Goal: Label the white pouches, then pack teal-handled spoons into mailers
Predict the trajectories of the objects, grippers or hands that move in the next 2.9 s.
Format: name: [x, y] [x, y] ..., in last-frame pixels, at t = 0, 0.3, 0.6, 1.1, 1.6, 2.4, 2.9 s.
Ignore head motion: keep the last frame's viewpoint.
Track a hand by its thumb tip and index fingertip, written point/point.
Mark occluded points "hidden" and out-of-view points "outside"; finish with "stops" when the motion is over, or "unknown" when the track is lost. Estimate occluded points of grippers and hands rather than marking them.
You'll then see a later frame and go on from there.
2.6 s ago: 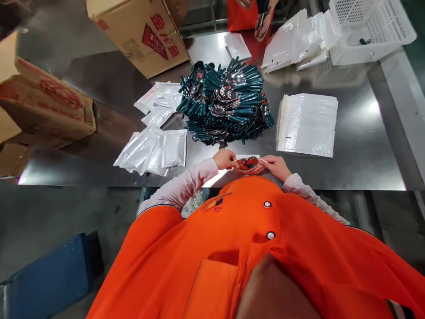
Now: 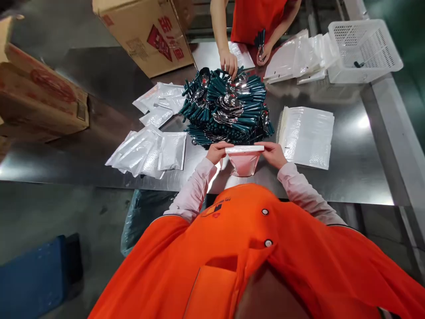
white bubble mailer: [244, 160] [244, 160] [243, 161] [245, 159] [163, 142] [157, 141] [157, 141]
left hand: [231, 149]/[232, 148] [234, 150]/[233, 147] [241, 155]/[240, 152] unknown
right hand: [258, 149]/[253, 147] [257, 148]/[258, 149] [246, 154]/[248, 149] [255, 146]/[249, 147] [242, 174]/[242, 171] [248, 153]/[249, 154] [256, 170]/[257, 171]

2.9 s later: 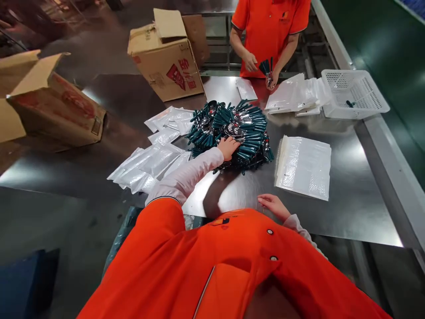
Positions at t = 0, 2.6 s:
bundle of teal-handled spoons: [238, 144] [262, 191]
left hand: [230, 155]/[240, 144] [256, 194]/[256, 186]
right hand: [256, 199]/[256, 199] [247, 191]/[258, 182]

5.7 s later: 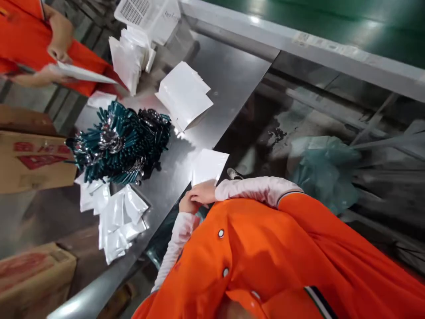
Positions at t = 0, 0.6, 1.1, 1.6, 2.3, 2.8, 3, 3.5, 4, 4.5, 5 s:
white bubble mailer: [209, 168] [232, 196] [152, 199] [155, 175] [144, 172] [133, 171] [131, 166] [150, 165] [144, 177] [115, 208] [101, 224]
bundle of teal-handled spoons: [202, 209] [189, 197] [146, 184] hidden hidden hidden hidden hidden hidden hidden hidden
left hand: [198, 199]/[198, 196] [209, 187]/[209, 181] [125, 188]/[117, 170] [142, 169]/[145, 176] [99, 189]/[109, 183] [123, 175]/[132, 175] [117, 176]/[126, 175] [132, 166]/[133, 165] [139, 174]/[140, 176] [130, 198]/[121, 201] [116, 215]/[107, 224]
right hand: [193, 199]/[191, 200] [223, 206]/[217, 199] [159, 202]/[153, 197] [148, 166]/[160, 164] [138, 165]/[148, 162] [135, 161]/[143, 158] [135, 156]/[137, 155] [139, 153]/[144, 150] [140, 153]/[145, 149] [155, 160]/[163, 159] [169, 155]/[175, 153]

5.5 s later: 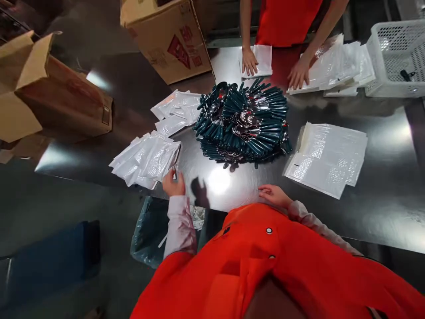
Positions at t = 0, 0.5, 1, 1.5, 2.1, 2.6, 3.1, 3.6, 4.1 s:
bundle of teal-handled spoons: hidden [259, 127] [259, 130] [241, 106] [254, 169] [271, 188] [259, 176] [257, 184] [227, 178]
right hand: [259, 195]/[257, 191] [268, 199]/[267, 196] [267, 194]/[266, 191] [265, 182]/[264, 176] [251, 168]/[257, 165] [257, 195]/[260, 172] [253, 189]/[263, 168] [263, 188]/[265, 181] [279, 183]/[282, 181]

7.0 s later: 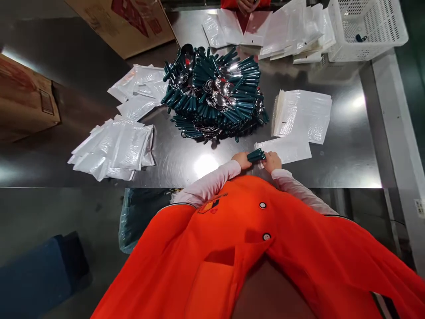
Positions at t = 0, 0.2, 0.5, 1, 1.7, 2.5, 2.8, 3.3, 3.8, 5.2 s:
white bubble mailer: [286, 151] [283, 155] [280, 154] [272, 151] [248, 164] [238, 162] [240, 160] [237, 157] [238, 161] [151, 154]
bundle of teal-handled spoons: [254, 157] [255, 154] [248, 154] [245, 154] [228, 129] hidden hidden hidden hidden hidden
white adhesive backing strip: hidden hidden hidden hidden hidden hidden [245, 146] [195, 138] hidden hidden
left hand: [250, 165]/[250, 160] [249, 159]/[249, 154] [249, 155]/[248, 151] [245, 164]/[244, 155] [251, 143]/[254, 141] [228, 145]/[226, 148] [244, 149]/[244, 146] [176, 110]/[191, 117] [228, 145]/[224, 144] [142, 151]/[136, 159]
right hand: [264, 159]/[263, 154] [265, 155]/[263, 155] [260, 156]/[257, 156] [252, 158]/[248, 157] [228, 147]/[229, 146] [245, 151]/[244, 154] [243, 149]/[241, 148] [245, 148]/[246, 152] [251, 148]/[249, 147] [240, 163]/[240, 160]

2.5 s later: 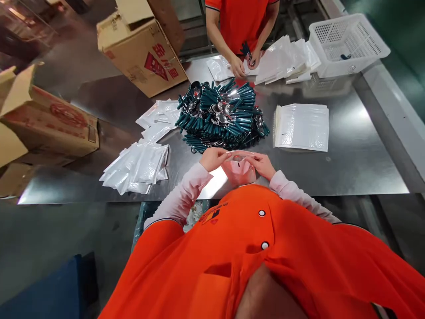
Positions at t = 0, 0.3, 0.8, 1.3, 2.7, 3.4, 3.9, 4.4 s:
white bubble mailer: [240, 168] [242, 166] [239, 164] [241, 168] [166, 167] [170, 156] [170, 156] hidden
bundle of teal-handled spoons: hidden hidden hidden hidden hidden [228, 108] [239, 106] [233, 118]
white adhesive backing strip: hidden [245, 154] [202, 149] hidden hidden hidden hidden hidden
left hand: [230, 153]/[229, 157] [244, 156]/[245, 153] [185, 128]/[198, 133] [231, 154]/[228, 154] [159, 165]/[153, 172] [230, 110]/[227, 110] [240, 113]/[240, 109] [229, 131]/[239, 121]
right hand: [245, 158]/[246, 161] [243, 156]/[242, 156] [245, 155]/[248, 160] [252, 155]/[251, 155] [243, 170]/[244, 168] [241, 143]/[244, 143] [261, 112]/[259, 117] [255, 119]/[255, 121]

